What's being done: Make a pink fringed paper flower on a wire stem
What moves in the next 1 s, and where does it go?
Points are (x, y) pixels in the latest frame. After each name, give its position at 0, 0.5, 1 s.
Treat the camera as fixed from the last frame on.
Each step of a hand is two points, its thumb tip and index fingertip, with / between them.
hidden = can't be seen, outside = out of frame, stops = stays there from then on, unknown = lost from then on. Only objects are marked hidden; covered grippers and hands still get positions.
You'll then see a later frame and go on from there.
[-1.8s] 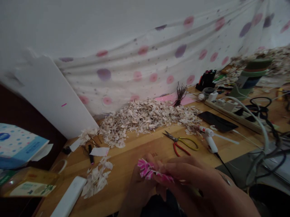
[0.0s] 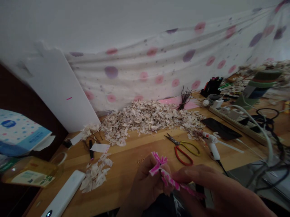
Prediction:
pink fringed paper flower on wire stem: (162, 170) (155, 165) (156, 163)
left hand: (163, 166)/(161, 174) (160, 161)/(159, 177) (162, 166)/(157, 174)

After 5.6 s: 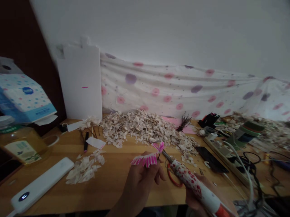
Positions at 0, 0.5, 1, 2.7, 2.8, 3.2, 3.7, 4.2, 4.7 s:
pink fringed paper flower on wire stem: (153, 156) (154, 156) (161, 153) (144, 146) (145, 151) (156, 161) (175, 158) (170, 150) (167, 154)
white hot glue gun with red pattern: hidden hidden (196, 187) hidden (212, 169) stops
left hand: (161, 159)/(162, 172) (162, 158)/(163, 169) (160, 160)/(164, 166) (142, 148)/(146, 149) (139, 149)/(144, 148) (147, 160)/(156, 155) (154, 162)/(163, 158) (156, 155)/(162, 153) (164, 159)/(160, 161)

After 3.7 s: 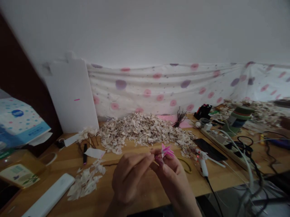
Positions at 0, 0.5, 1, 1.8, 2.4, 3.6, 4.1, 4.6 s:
pink fringed paper flower on wire stem: (163, 155) (160, 148) (157, 153) (159, 154) (165, 157) (163, 167) (148, 170) (146, 167)
left hand: (145, 162)/(152, 157) (147, 155)/(152, 152) (154, 158)/(153, 160) (153, 163)/(156, 168) (157, 166)/(161, 171) (153, 172)/(155, 176) unknown
right hand: (161, 165)/(155, 153) (161, 152)/(159, 158) (164, 162)/(166, 164) (168, 160)/(171, 163) (165, 159)/(167, 163) (164, 165)/(167, 156) (155, 187)/(154, 186) unknown

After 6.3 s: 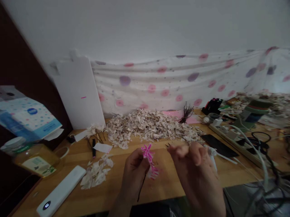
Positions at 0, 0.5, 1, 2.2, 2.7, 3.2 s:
pink fringed paper flower on wire stem: (148, 158) (139, 159) (145, 160) (131, 167) (127, 163) (139, 150)
left hand: (151, 155)/(150, 159) (142, 157)/(141, 162) (150, 157)/(150, 159) (141, 166)/(138, 170) (133, 159)/(134, 166) (144, 152)/(147, 151)

